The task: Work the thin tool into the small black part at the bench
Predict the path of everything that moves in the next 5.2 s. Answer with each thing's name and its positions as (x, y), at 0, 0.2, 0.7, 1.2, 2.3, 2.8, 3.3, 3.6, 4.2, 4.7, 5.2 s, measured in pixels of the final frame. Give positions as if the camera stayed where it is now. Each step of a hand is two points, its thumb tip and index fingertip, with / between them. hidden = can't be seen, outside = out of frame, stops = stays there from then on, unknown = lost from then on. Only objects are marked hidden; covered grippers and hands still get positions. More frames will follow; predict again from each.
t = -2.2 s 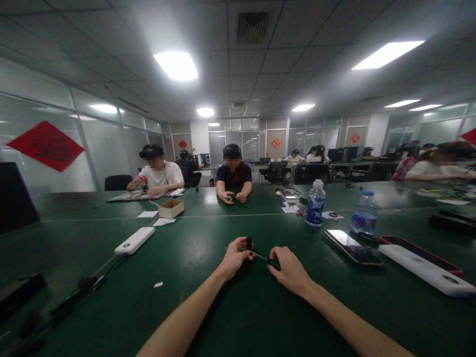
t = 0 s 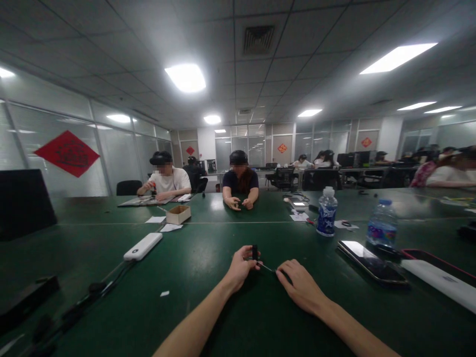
left hand: (257, 264)/(256, 248) (257, 265)/(257, 248) (257, 265)/(257, 249) (257, 266)/(257, 250) (257, 259)/(256, 249) (255, 251)/(252, 246) (256, 250)/(252, 248) (256, 250)/(252, 248) (253, 247)/(250, 249) (255, 248)/(253, 249) (259, 250)/(254, 249)
right hand: (277, 270)/(276, 276) (277, 271)/(276, 276) (277, 272)/(276, 275) (278, 272)/(276, 277) (279, 268)/(280, 265) (277, 274)/(275, 269) stops

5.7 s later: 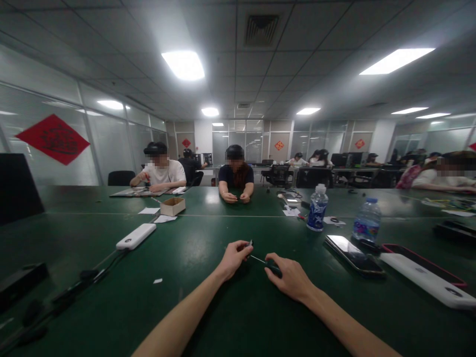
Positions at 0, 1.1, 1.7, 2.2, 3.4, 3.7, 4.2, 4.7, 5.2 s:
left hand: (253, 247)/(254, 246) (252, 245)/(251, 247) (250, 241)/(245, 252) stops

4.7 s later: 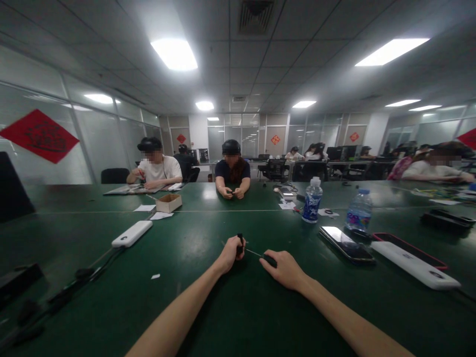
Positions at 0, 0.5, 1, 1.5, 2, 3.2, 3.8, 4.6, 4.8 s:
left hand: (241, 241)/(245, 246) (241, 241)/(244, 245) (242, 242)/(244, 245) (243, 241)/(245, 244) (246, 239)/(245, 243) (244, 232)/(246, 244) stops

